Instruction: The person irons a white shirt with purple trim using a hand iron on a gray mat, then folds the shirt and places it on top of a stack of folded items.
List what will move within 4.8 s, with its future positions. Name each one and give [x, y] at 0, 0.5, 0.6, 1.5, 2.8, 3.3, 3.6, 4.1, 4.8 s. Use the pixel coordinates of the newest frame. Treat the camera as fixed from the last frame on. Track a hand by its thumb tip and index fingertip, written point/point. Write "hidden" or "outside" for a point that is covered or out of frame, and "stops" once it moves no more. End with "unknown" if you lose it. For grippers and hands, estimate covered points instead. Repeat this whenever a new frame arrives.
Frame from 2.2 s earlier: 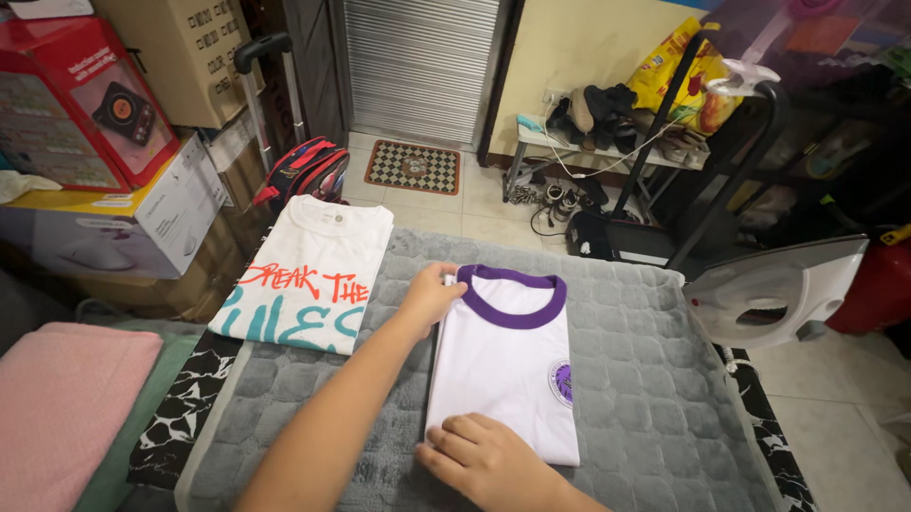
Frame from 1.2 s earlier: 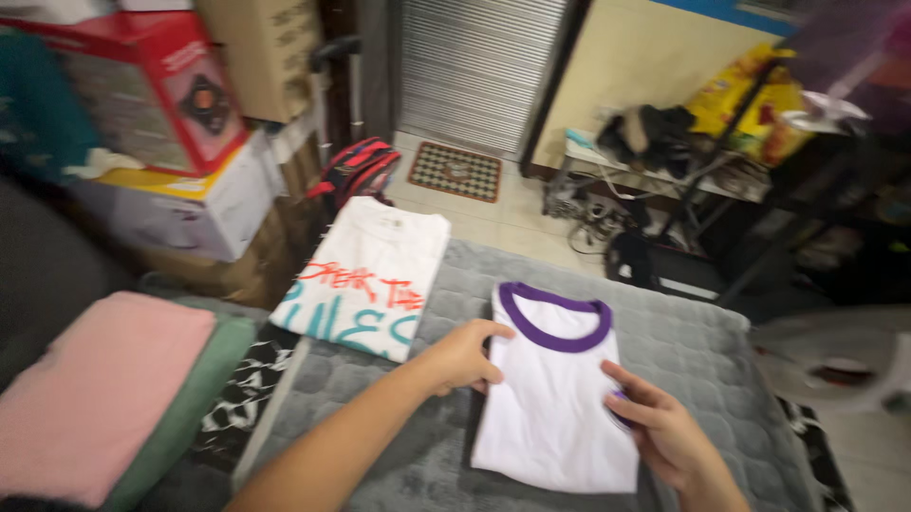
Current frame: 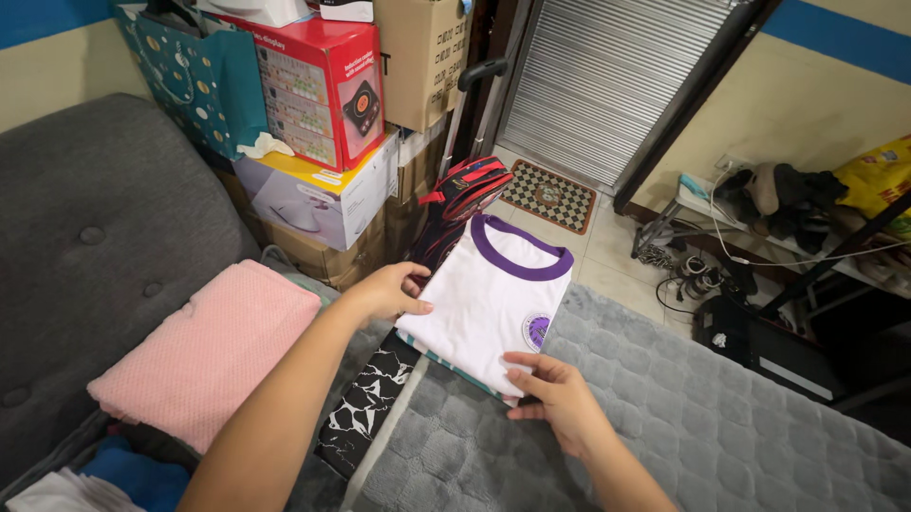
plain white T-shirt: hidden hidden hidden outside [747, 492] [699, 446] [715, 419] [716, 447] [726, 469]
left hand: [430, 311]/[430, 275] [439, 316]/[437, 282] [476, 347]/[476, 309] [537, 500]/[546, 423] [750, 348]/[743, 350] [708, 316]/[708, 320] [699, 297]/[702, 305] [686, 337]/[688, 312] [712, 411]/[710, 378]
right hand: [514, 373]/[504, 361] [556, 470]/[544, 461] [588, 506]/[574, 485] outside [831, 441]/[827, 428] [736, 369]/[741, 357] [782, 371]/[788, 371] [751, 417]/[763, 375] [784, 401]/[790, 383]

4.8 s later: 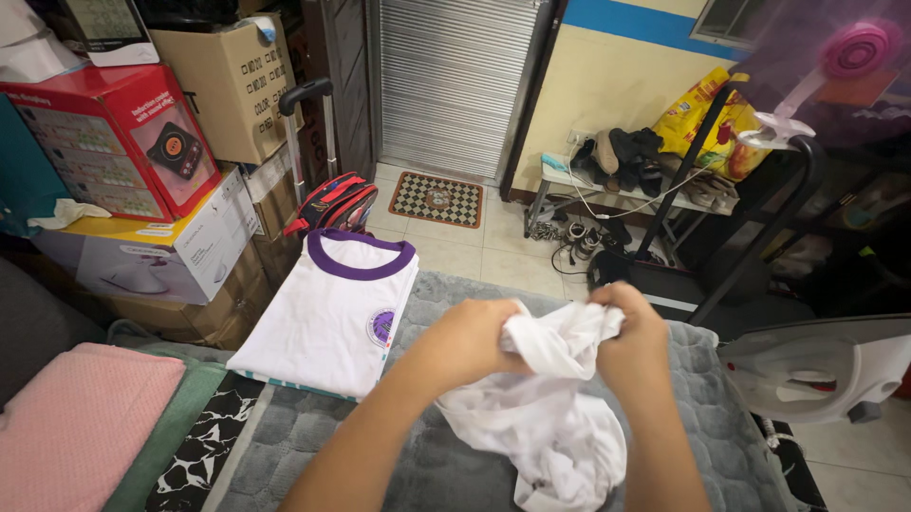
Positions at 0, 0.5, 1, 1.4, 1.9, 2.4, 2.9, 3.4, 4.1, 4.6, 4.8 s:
plain white T-shirt: [548, 398] [538, 375] [535, 374] [526, 372] [533, 364] [539, 328] [558, 353] [528, 354] stops
left hand: [523, 352]/[519, 323] [514, 327]/[509, 287] [507, 312]/[526, 309] [509, 335]/[547, 290] [516, 319]/[508, 299] [465, 299]/[475, 259] [504, 303]/[502, 275] [489, 286]/[494, 269] [526, 310]/[524, 281] [513, 309]/[545, 305] [524, 313]/[548, 297]
right hand: [587, 324]/[585, 307] [588, 316]/[575, 292] [555, 317]/[556, 298] [574, 301]/[579, 283] [701, 281]/[694, 291] [865, 330]/[826, 339] [646, 286]/[729, 258] [570, 333]/[571, 292] [555, 345]/[549, 310] [556, 311]/[556, 294] [574, 302]/[578, 278]

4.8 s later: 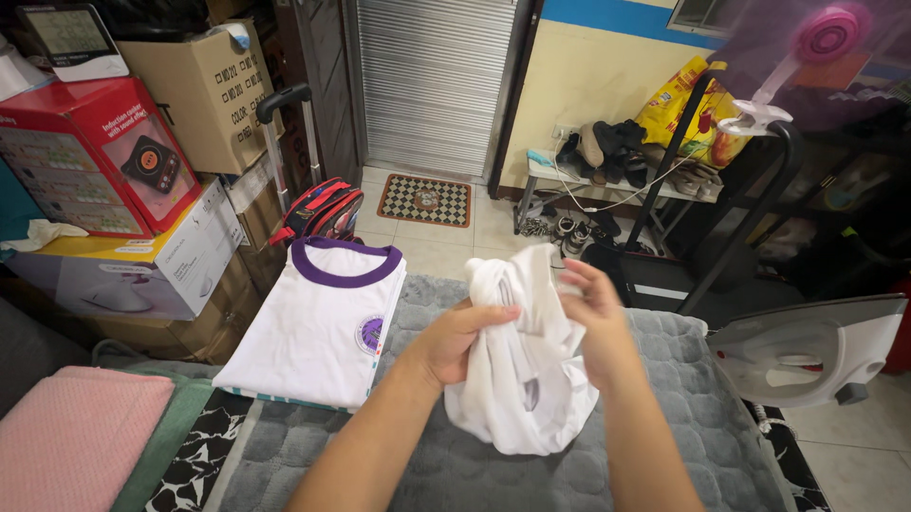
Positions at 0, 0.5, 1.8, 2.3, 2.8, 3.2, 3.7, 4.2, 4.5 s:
plain white T-shirt: [521, 356] [519, 326] [591, 331] [526, 159] [539, 390] [532, 410] [531, 442] [536, 460] [534, 455]
left hand: [511, 309]/[535, 293] [450, 253]/[455, 244] [453, 341]/[452, 309] [387, 202]/[369, 173] outside [395, 381]/[365, 352] [394, 453]/[387, 417] [442, 356]/[418, 340] [449, 310]/[426, 302]
right hand: [561, 296]/[565, 272] [717, 267]/[711, 283] [748, 239]/[748, 229] [701, 122]/[668, 97] [697, 334]/[688, 325] outside outside [686, 415]/[709, 415] [692, 382]/[702, 375]

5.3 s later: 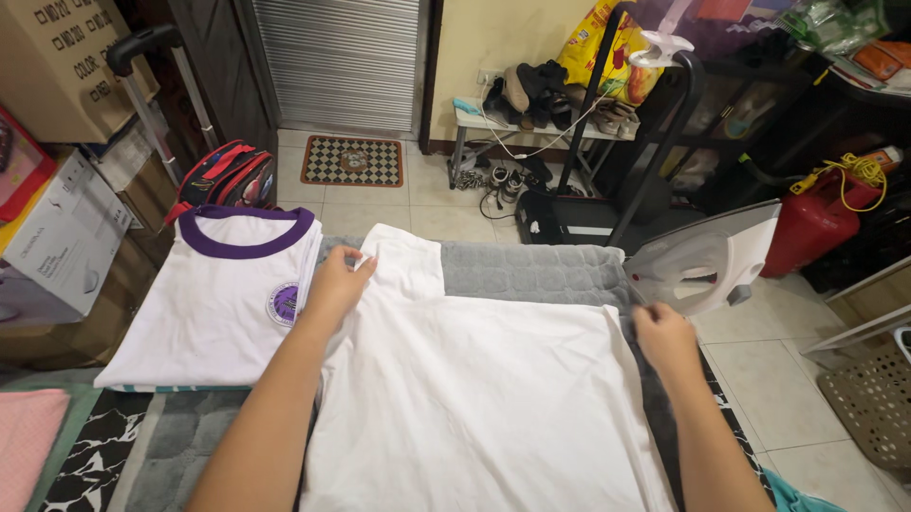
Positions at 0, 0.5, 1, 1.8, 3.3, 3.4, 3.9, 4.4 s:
plain white T-shirt: [481, 401] [488, 391] [474, 369] [470, 371] [484, 367] [484, 370] [481, 381] [469, 382]
left hand: [374, 263]/[359, 258] [349, 243]/[344, 234] [340, 194]/[338, 182] [358, 271]/[330, 228] [318, 400]/[318, 371] [304, 394]/[295, 361] [311, 504]/[301, 447] [320, 460]/[289, 398]
right hand: [633, 306]/[642, 311] [633, 285]/[614, 296] [606, 248]/[612, 252] [590, 296]/[607, 272] [675, 472]/[673, 457] [680, 472]/[677, 457] [691, 489]/[685, 474] [708, 344]/[745, 324]

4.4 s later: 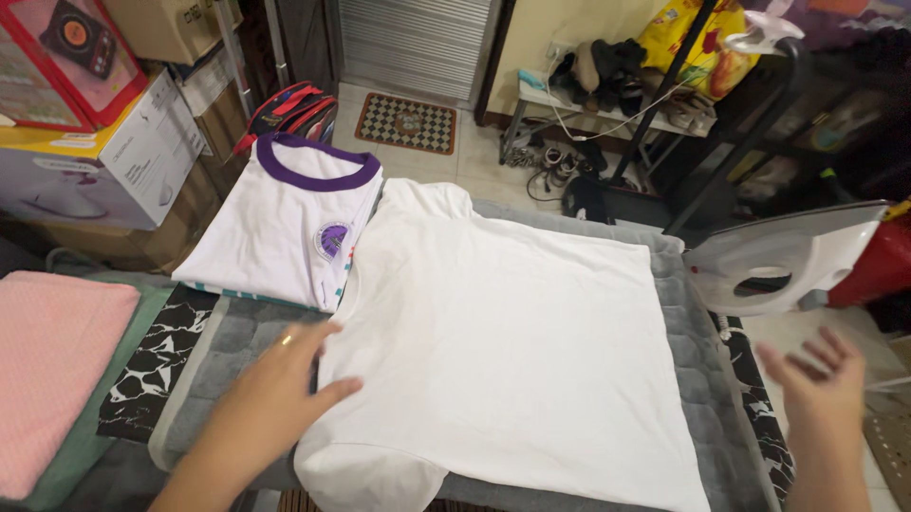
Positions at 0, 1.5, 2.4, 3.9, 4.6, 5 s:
gray and white clothes iron: [780, 265] [640, 325] [636, 339] [566, 279] [482, 262] [514, 270]
left hand: [365, 386]/[342, 325] [597, 246]/[593, 236] [513, 255]/[515, 235] [471, 226]/[483, 210] [383, 231]/[373, 226] [380, 231]/[372, 229]
right hand: [763, 354]/[809, 341] [644, 285]/[674, 298] [628, 302]/[662, 296] [560, 241]/[590, 222] [462, 242]/[484, 217] [500, 250]/[525, 223]

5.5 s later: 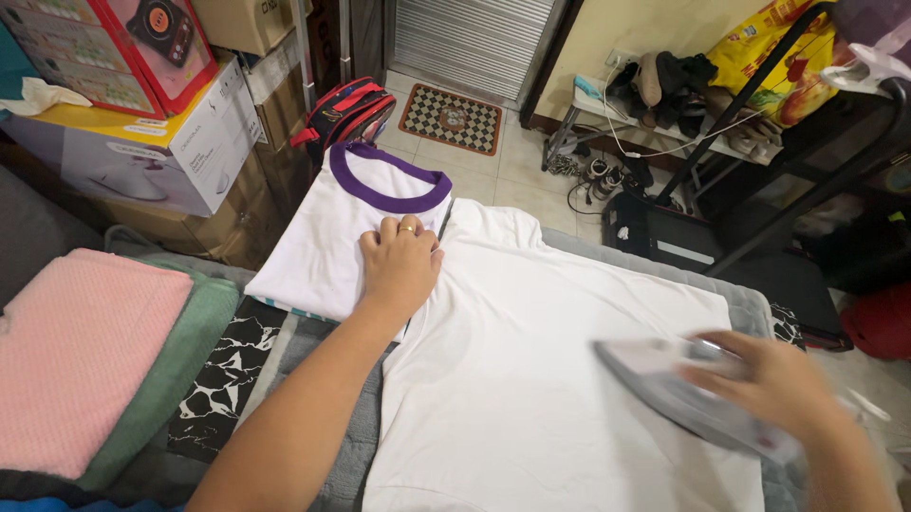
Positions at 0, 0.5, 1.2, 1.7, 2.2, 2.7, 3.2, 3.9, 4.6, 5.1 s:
gray and white clothes iron: [686, 394] [529, 333] [640, 418] [584, 439] [726, 497] [493, 488] outside [540, 404] [604, 392] [590, 374]
left hand: [440, 254]/[431, 249] [440, 254]/[432, 249] [395, 386]/[365, 390] [380, 389]/[370, 380] [399, 441]/[409, 415] [382, 458]/[400, 403] [389, 447]/[401, 402] [460, 345]/[484, 299] [516, 355]/[495, 276] [516, 364]/[496, 280]
right hand: [682, 376]/[694, 345] [515, 320]/[527, 290] [636, 407]/[648, 365] [586, 443]/[594, 386] outside/[742, 459] [504, 511]/[498, 436] outside [516, 387]/[539, 351] [596, 374]/[621, 347] [576, 344]/[604, 327]

